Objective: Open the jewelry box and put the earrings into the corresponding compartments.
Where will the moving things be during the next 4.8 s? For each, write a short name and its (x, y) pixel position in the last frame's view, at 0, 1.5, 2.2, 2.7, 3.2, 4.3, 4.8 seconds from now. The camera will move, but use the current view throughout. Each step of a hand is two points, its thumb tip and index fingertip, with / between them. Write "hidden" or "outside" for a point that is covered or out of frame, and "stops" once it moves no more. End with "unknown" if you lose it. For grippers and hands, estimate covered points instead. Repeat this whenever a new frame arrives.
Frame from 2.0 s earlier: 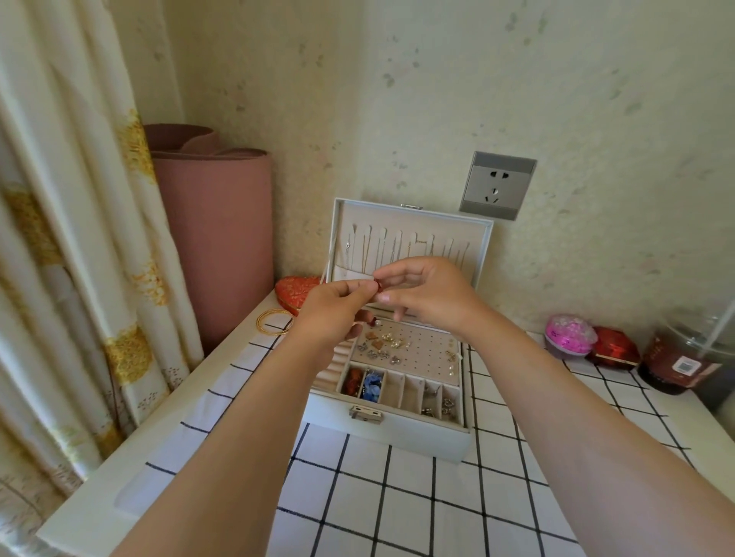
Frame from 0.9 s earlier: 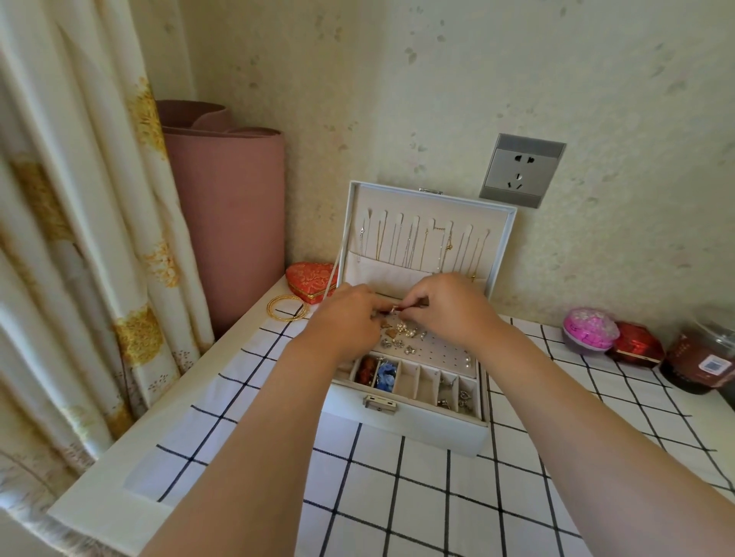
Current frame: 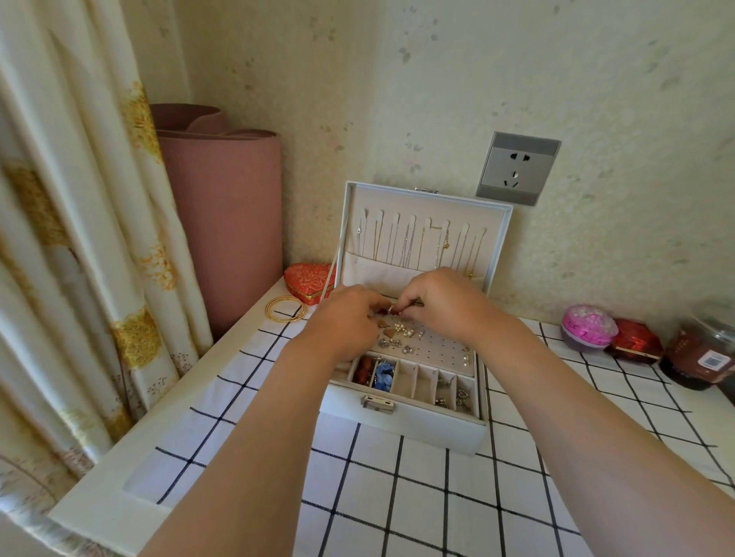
silver stud earring: hidden (651, 535) (654, 523) (593, 402) (466, 321) (414, 345) hidden
silver stud earring: hidden (635, 529) (634, 515) (596, 407) hidden hidden (424, 307)
left hand: (369, 316)/(394, 296) (630, 471)/(628, 458) (632, 520)/(628, 511) (594, 410)/(591, 413) (461, 321)/(460, 325) (396, 299)/(402, 302) (423, 293)/(428, 300)
right hand: (401, 313)/(391, 311) (650, 480)/(626, 463) (669, 529)/(671, 535) (579, 415)/(584, 395) (469, 325)/(460, 311) (419, 342)/(413, 341) (429, 308)/(429, 291)

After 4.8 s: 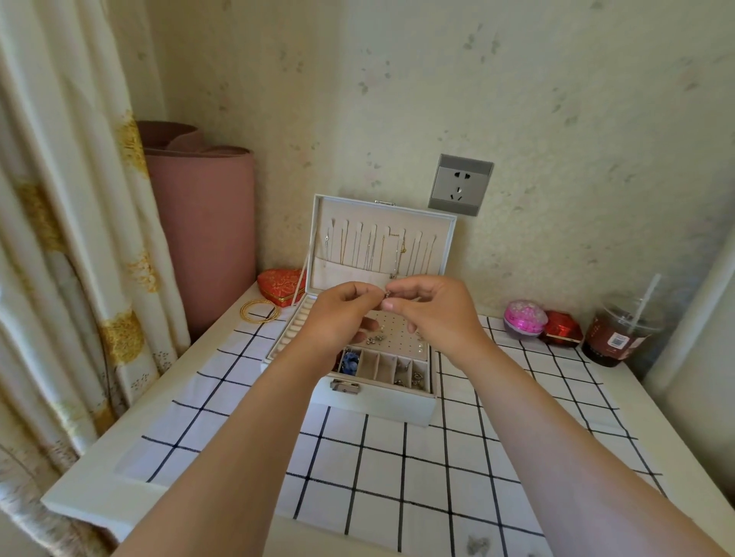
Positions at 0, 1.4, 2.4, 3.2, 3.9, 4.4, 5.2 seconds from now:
silver stud earring: (382, 301) (383, 341) hidden hidden hidden hidden hidden
silver cluster earring: (483, 546) (483, 546) (482, 541) (442, 400) (415, 303) (392, 282) (399, 337)
left hand: (381, 290)/(385, 295) (367, 340)/(387, 327) outside/(475, 535) (439, 453)/(441, 454) (416, 311)/(415, 311) (387, 283)/(389, 287) (384, 300)/(383, 300)
right hand: (386, 302)/(386, 287) (399, 348)/(380, 344) outside/(481, 535) (461, 458)/(463, 458) (417, 302)/(421, 293) (395, 289)/(397, 281) (403, 335)/(396, 337)

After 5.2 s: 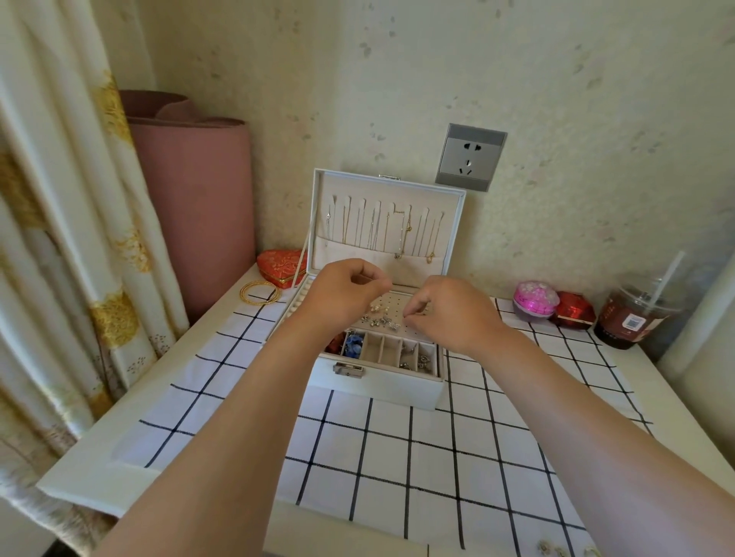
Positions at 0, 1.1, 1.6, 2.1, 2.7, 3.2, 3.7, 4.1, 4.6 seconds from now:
silver cluster earring: hidden (411, 295) (409, 324) (407, 324) hidden hidden hidden hidden hidden
dark gold stud earring: hidden hidden hidden hidden (599, 431) (599, 431) (599, 428) (577, 402) (487, 307)
left hand: (389, 280)/(387, 280) (402, 300)/(411, 295) (403, 326)/(412, 312) (403, 327)/(415, 313) (461, 334)/(468, 320) (586, 424)/(587, 408) (603, 428)/(594, 424) (570, 400)/(571, 399) (491, 312)/(491, 315)
right hand: (408, 316)/(402, 319) (419, 301)/(414, 296) (417, 324)/(408, 327) (419, 324)/(414, 339) (489, 342)/(478, 337) (613, 429)/(585, 409) (603, 434)/(595, 427) (581, 404)/(581, 394) (492, 315)/(481, 305)

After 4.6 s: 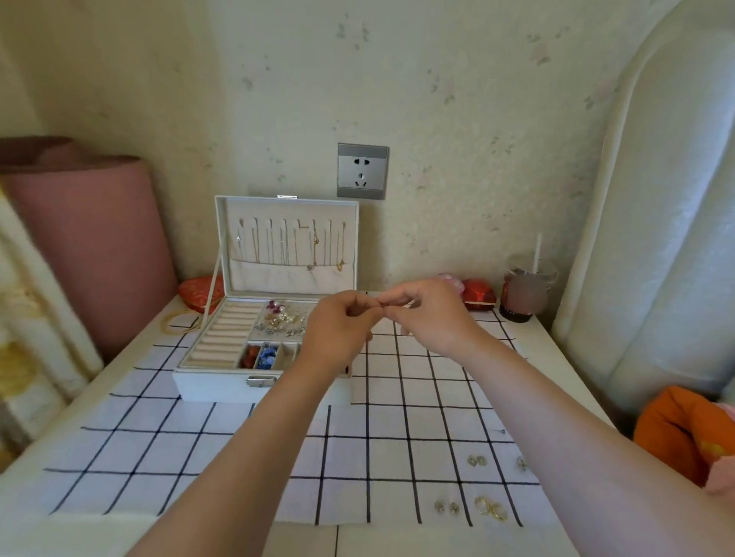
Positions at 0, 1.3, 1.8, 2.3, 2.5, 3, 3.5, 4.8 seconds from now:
dark gold stud earring: (380, 303) (287, 301) hidden hidden hidden hidden hidden hidden
dark gold stud earring: hidden hidden hidden (282, 266) (299, 298) (291, 308) hidden hidden
round crystal stud earring: (454, 508) hidden hidden hidden hidden hidden hidden (440, 498)
round crystal stud earring: (440, 505) hidden hidden hidden hidden hidden hidden (412, 480)
left hand: (381, 307)/(382, 310) (262, 280)/(260, 280) (261, 277)/(262, 279) (276, 264)/(283, 268) (275, 289)/(283, 282) (279, 307)/(292, 292) (296, 308)/(303, 294) (415, 482)/(422, 479)
right hand: (385, 309)/(373, 302) (286, 301)/(285, 300) (293, 285)/(283, 281) (288, 269)/(284, 264) (300, 302)/(296, 301) (293, 307)/(294, 312) (307, 299)/(304, 307) (440, 508)/(441, 496)

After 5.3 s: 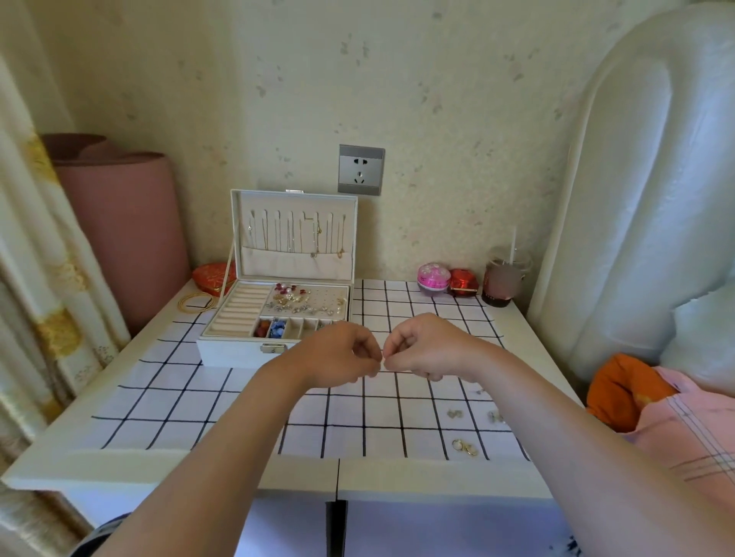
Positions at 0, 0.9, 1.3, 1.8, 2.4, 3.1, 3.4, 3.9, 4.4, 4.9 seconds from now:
round crystal stud earring: (384, 362) (310, 258) (302, 248) (319, 289) (308, 298) hidden hidden hidden hidden hidden
round crystal stud earring: (378, 364) hidden hidden hidden hidden (302, 254) (315, 291) (308, 296) hidden hidden
left hand: (379, 367)/(381, 363) (306, 257)/(309, 257) (296, 246)/(299, 251) (287, 260)/(287, 264) (293, 262)/(294, 264) (298, 244)/(304, 253) (297, 291)/(303, 284) (302, 302)/(306, 286) (305, 300)/(309, 282) (395, 354)/(392, 353)
right hand: (392, 366)/(387, 361) (314, 262)/(309, 254) (300, 254)/(300, 246) (320, 290)/(315, 285) (309, 298)/(306, 296) (304, 262)/(305, 255) (317, 297)/(313, 292) (313, 302)/(307, 298) (325, 288)/(316, 285) (414, 370)/(406, 365)

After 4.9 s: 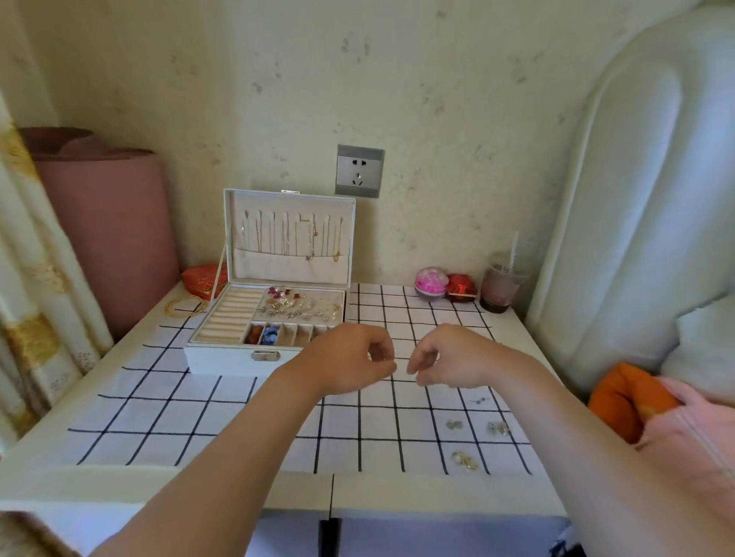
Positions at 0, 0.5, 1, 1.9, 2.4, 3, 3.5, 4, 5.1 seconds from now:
pale green stud earring: (458, 425) (464, 429) (443, 402) (351, 288) (301, 250) (316, 287) (312, 296) hidden hidden
pale green stud earring: (450, 425) (459, 431) (437, 402) (346, 286) hidden hidden hidden (310, 247) (319, 293)
left hand: (396, 364)/(392, 363) (469, 430)/(460, 419) (443, 406)/(438, 402) (342, 280)/(345, 285) (298, 251)/(303, 258) (291, 253)/(292, 260) (292, 252)/(293, 260) (308, 244)/(310, 253) (309, 296)/(320, 288)
right hand: (415, 381)/(407, 375) (462, 429)/(459, 418) (448, 403)/(443, 407) (351, 287)/(350, 284) (302, 256)/(300, 245) (314, 288)/(313, 288) (311, 291)/(310, 295) (311, 265)/(307, 249) (323, 292)/(324, 301)

